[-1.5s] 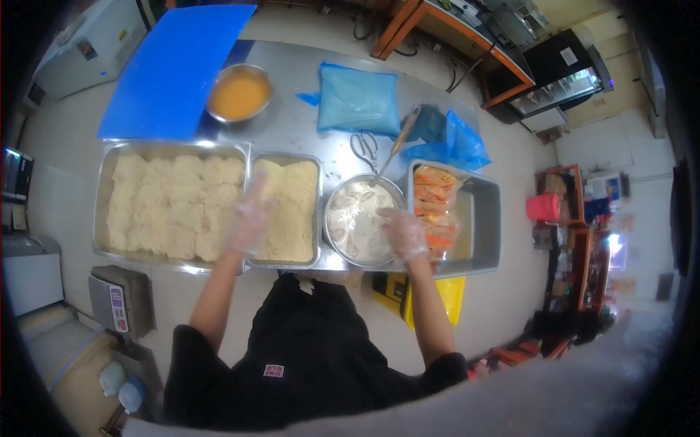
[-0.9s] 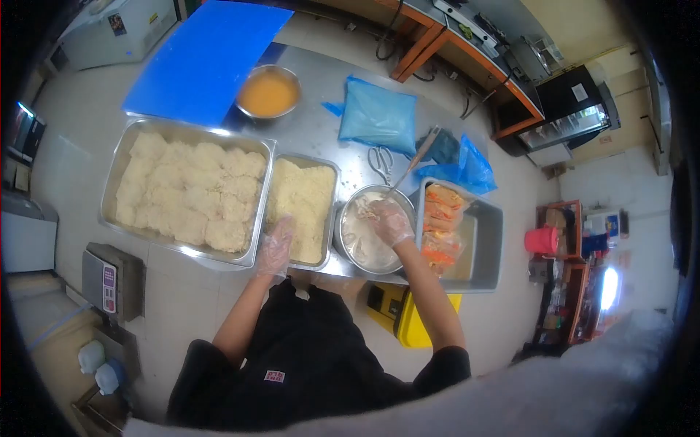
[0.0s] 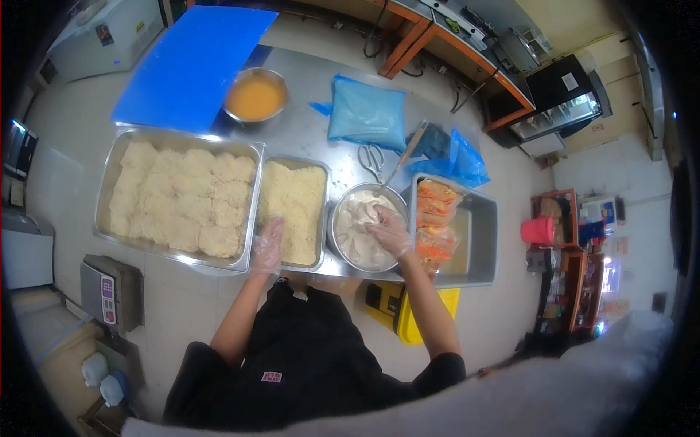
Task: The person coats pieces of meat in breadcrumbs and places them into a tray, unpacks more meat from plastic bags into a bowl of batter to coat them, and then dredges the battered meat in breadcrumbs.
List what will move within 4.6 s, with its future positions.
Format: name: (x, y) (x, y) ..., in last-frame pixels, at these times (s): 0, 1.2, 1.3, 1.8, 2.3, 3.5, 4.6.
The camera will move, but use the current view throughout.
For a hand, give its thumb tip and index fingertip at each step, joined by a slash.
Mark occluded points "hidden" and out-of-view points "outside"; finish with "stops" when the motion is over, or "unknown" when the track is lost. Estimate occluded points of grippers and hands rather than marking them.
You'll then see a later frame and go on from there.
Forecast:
battered piece of meat: hidden hidden hidden hidden hidden (374, 239) (392, 214)
left hand: (278, 232)/(281, 220) (277, 229)/(279, 220) (277, 229)/(279, 220) (276, 227)/(278, 219) (274, 227)/(277, 219) (317, 204)/(310, 181) (316, 211)/(310, 188)
right hand: (366, 222)/(370, 210) (365, 245)/(369, 239) (368, 248)/(368, 240) (372, 227)/(380, 214) (354, 236)/(356, 221) (374, 248)/(372, 242) (397, 224)/(404, 217)

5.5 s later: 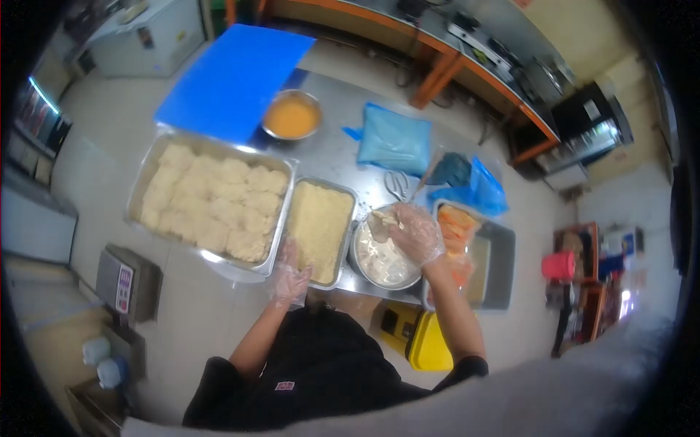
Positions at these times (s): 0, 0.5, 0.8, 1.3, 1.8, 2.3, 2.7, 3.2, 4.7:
battered piece of meat: (380, 226) (313, 215) (313, 215) (313, 215) (313, 215) (315, 213) (310, 217) (316, 229) (306, 232)
left hand: (311, 267)/(290, 239) (329, 266)/(288, 234) (317, 250)/(296, 234) (320, 235)/(298, 216) (313, 236)/(295, 215) (340, 214)/(322, 192) (322, 225)/(322, 202) (327, 235)/(322, 216) (322, 244)/(311, 232)
right hand: (390, 225)/(392, 212) (354, 237)/(353, 224) (392, 238)/(392, 225) (392, 243)/(392, 230) stops

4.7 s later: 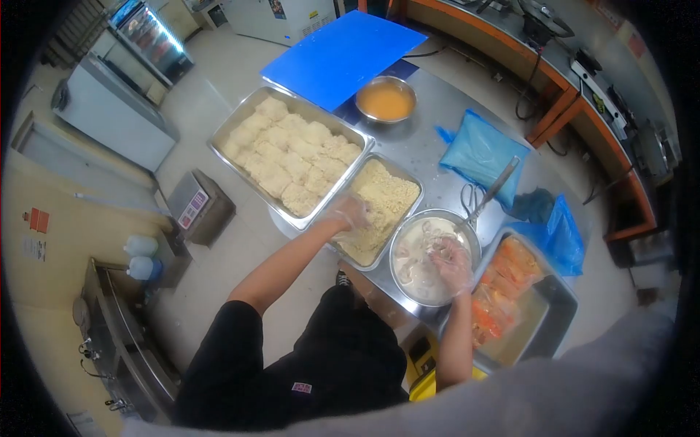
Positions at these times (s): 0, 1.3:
battered piece of meat: (360, 211) (266, 179)
left hand: (368, 227)/(364, 211) (265, 175)/(261, 172)
right hand: (432, 253)/(439, 241) (465, 279)/(474, 268)

